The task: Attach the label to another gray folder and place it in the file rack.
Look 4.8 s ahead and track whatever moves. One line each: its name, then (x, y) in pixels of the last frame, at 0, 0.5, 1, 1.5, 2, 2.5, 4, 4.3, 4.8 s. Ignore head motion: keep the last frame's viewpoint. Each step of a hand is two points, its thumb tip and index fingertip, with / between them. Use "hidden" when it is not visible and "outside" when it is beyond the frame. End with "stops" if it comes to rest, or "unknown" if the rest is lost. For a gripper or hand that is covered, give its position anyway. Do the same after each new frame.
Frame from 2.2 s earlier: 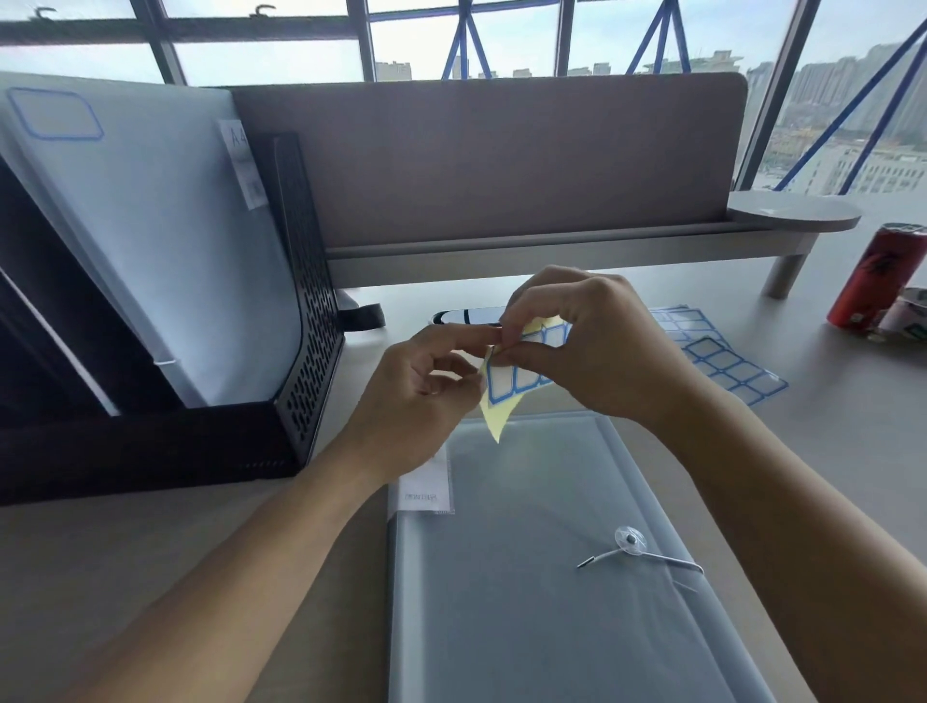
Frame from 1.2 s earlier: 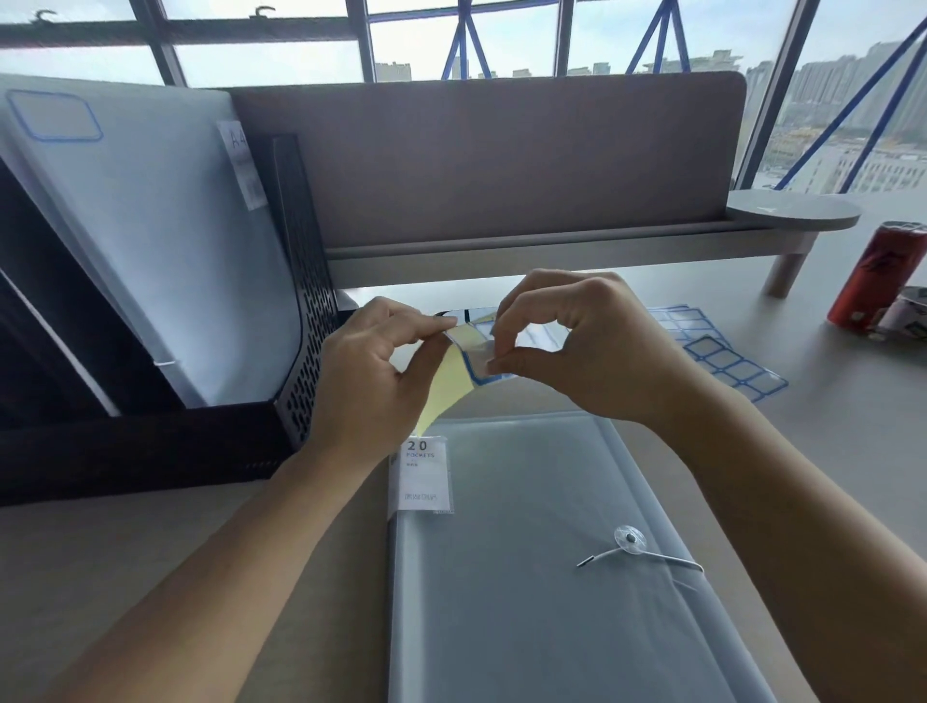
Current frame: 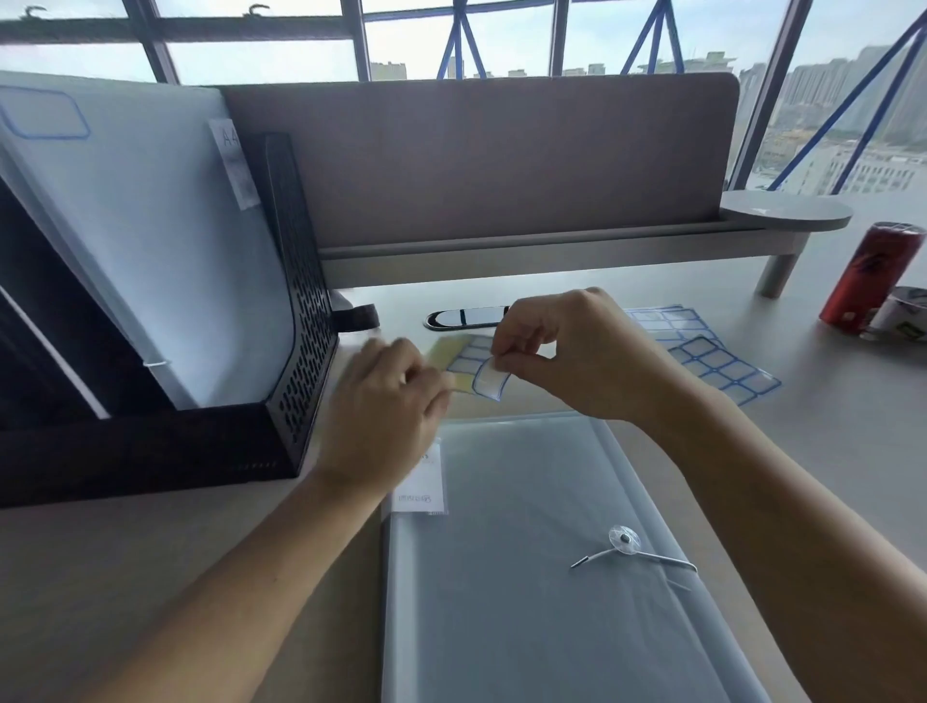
translucent gray folder: (539, 565) (539, 565) (539, 565) (561, 590) (564, 600) (579, 591) (469, 496) (439, 540) (511, 591)
yellow-backed label sheet: (461, 359) (438, 398) (405, 383) stops
small blue-bordered label: (491, 380) (514, 392) (495, 375) (556, 391) (622, 390) (644, 375) (428, 165) (451, 243) (509, 429)
left hand: (439, 378)/(434, 382) (487, 433)/(473, 433) (463, 425)/(440, 387) (475, 464)/(448, 420) (523, 458)/(466, 433) (523, 388)/(494, 443) (423, 331)/(465, 283) (358, 421)/(384, 397) (448, 504)/(428, 427)
right hand: (497, 359)/(496, 358) (515, 371)/(523, 374) (504, 372)/(508, 367) (556, 387)/(555, 386) (628, 387)/(625, 388) (643, 375)/(651, 373) (449, 134)/(439, 138) (484, 230)/(467, 231) (519, 415)/(517, 420)

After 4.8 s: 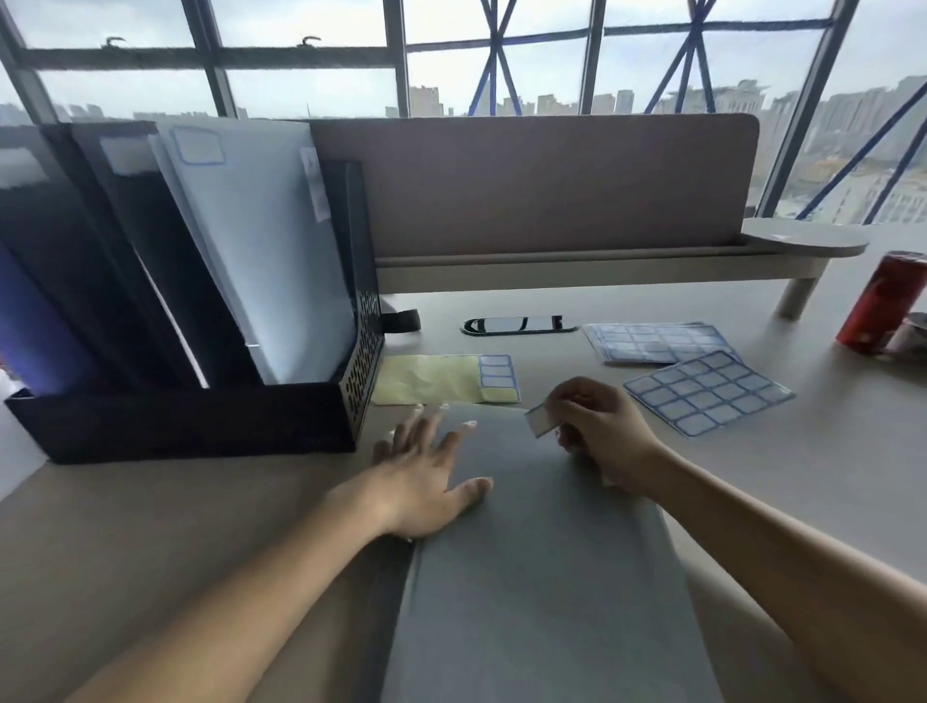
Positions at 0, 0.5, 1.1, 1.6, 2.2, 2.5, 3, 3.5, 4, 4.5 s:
translucent gray folder: (543, 551) (639, 567) (620, 542) (610, 537) (615, 536) (616, 535) (611, 530) (613, 519) stops
small blue-bordered label: (543, 419) (539, 413) (532, 427) (547, 418) (571, 409) (565, 411) (561, 414) stops
left hand: (489, 478)/(471, 415) (559, 498)/(542, 450) (525, 445)/(509, 414) (524, 448)/(489, 400) (510, 445)/(472, 392) (518, 455)/(487, 391) (511, 440)/(458, 377) (492, 394)/(477, 388) (502, 385)/(493, 385) (471, 383)/(466, 399)
right hand: (552, 407)/(551, 411) (545, 408)/(541, 409) (548, 423)/(543, 419) (558, 417)/(553, 410) (577, 406)/(573, 405) (573, 407)/(569, 407) stops

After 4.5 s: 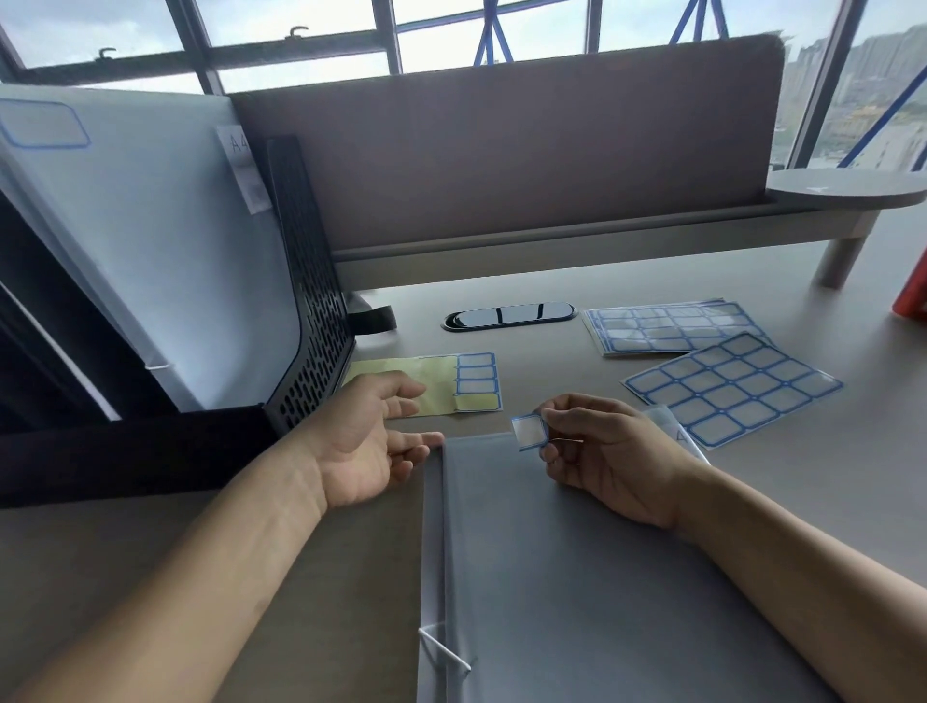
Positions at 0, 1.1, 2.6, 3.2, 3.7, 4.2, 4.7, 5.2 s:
translucent gray folder: (594, 570) (594, 541) (539, 515) (535, 518) stops
small blue-bordered label: (529, 431) (501, 423) (473, 421) stops
left hand: (427, 395)/(429, 412) (457, 456)/(472, 399) (460, 436)/(471, 402) (457, 432)/(470, 403) (456, 429)/(469, 399) (458, 408)/(464, 410) (456, 397)/(477, 420) (459, 424)/(489, 422)
right hand: (543, 420)/(539, 421) (502, 418)/(514, 416) (486, 412)/(492, 422) stops

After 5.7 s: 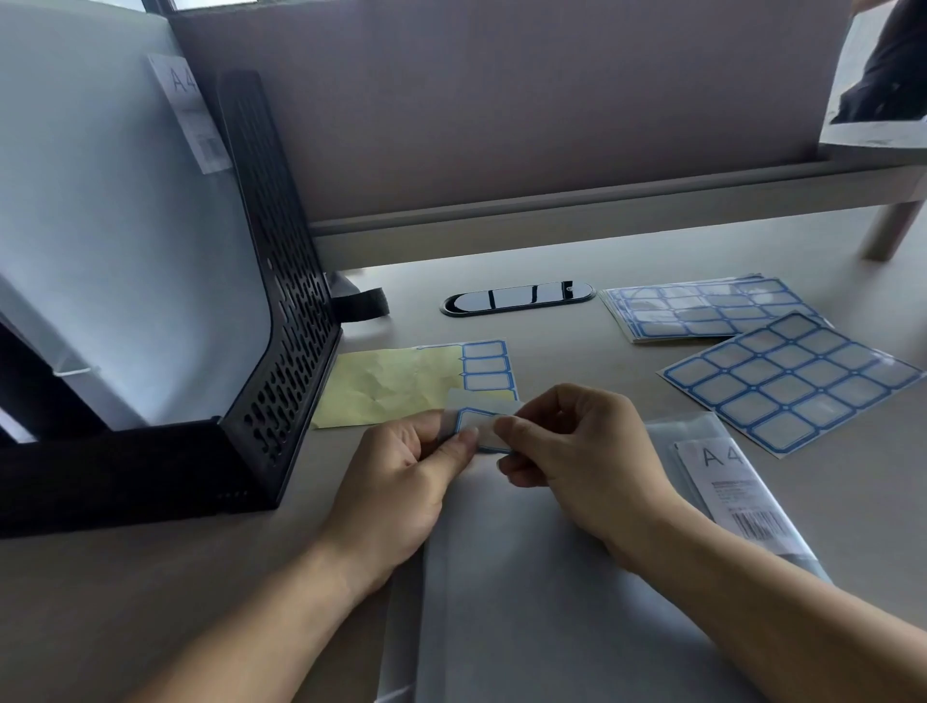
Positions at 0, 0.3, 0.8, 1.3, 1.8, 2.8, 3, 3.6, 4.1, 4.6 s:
left hand: (469, 433)/(507, 428) (470, 431)/(504, 426) (467, 423)/(496, 420) (475, 419)/(494, 423) (470, 424)/(493, 423) (467, 427)/(496, 424) (466, 428)/(495, 425) (484, 411)/(488, 436) (468, 410)/(478, 440) (488, 413)/(501, 447)
right hand: (498, 420)/(510, 433) (497, 419)/(511, 433) (511, 420)/(507, 425) (506, 421)/(501, 421) (496, 423)/(500, 420) (502, 421)/(523, 412) (505, 425)/(528, 413) (474, 413)/(541, 427) (467, 425)/(534, 432) (462, 460)/(521, 433)

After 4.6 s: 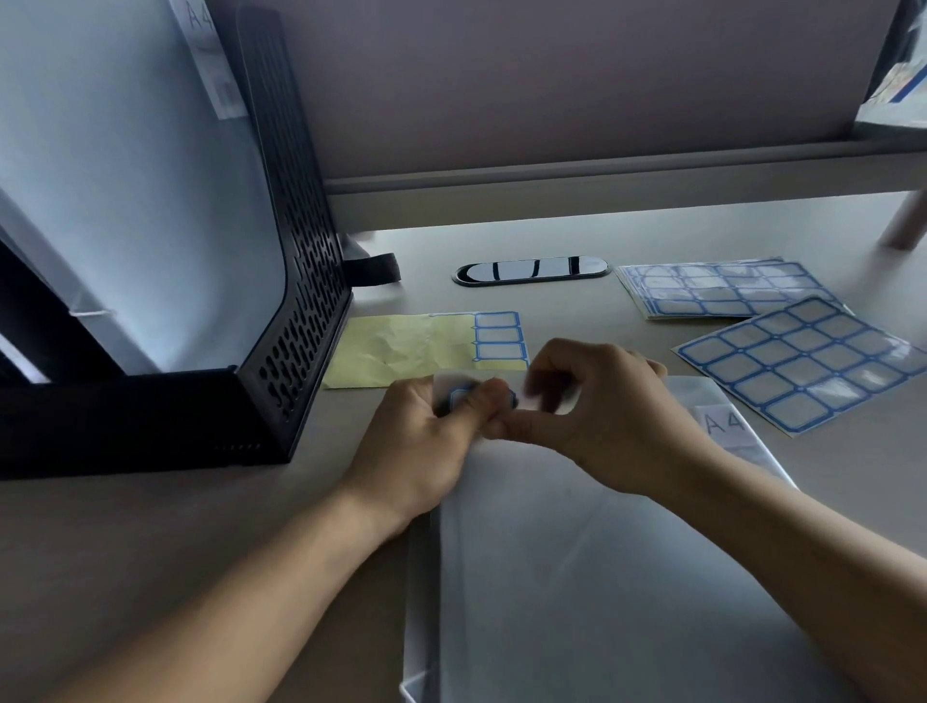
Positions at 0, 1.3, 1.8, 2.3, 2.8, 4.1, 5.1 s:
translucent gray folder: (608, 533) (609, 535) (621, 572) (664, 656) (614, 576) outside (13, 119)
small blue-bordered label: (487, 397) (500, 405) (496, 405) (478, 433) (277, 315) hidden outside
left hand: (505, 377)/(517, 411) (489, 372)/(524, 406) (480, 387)/(488, 382) (448, 454)/(462, 391) (262, 395)/(309, 359) unknown
right hand: (478, 421)/(537, 399) (500, 372)/(550, 400) (508, 375)/(526, 334) (740, 524)/(822, 504) (789, 398)/(769, 371) unknown

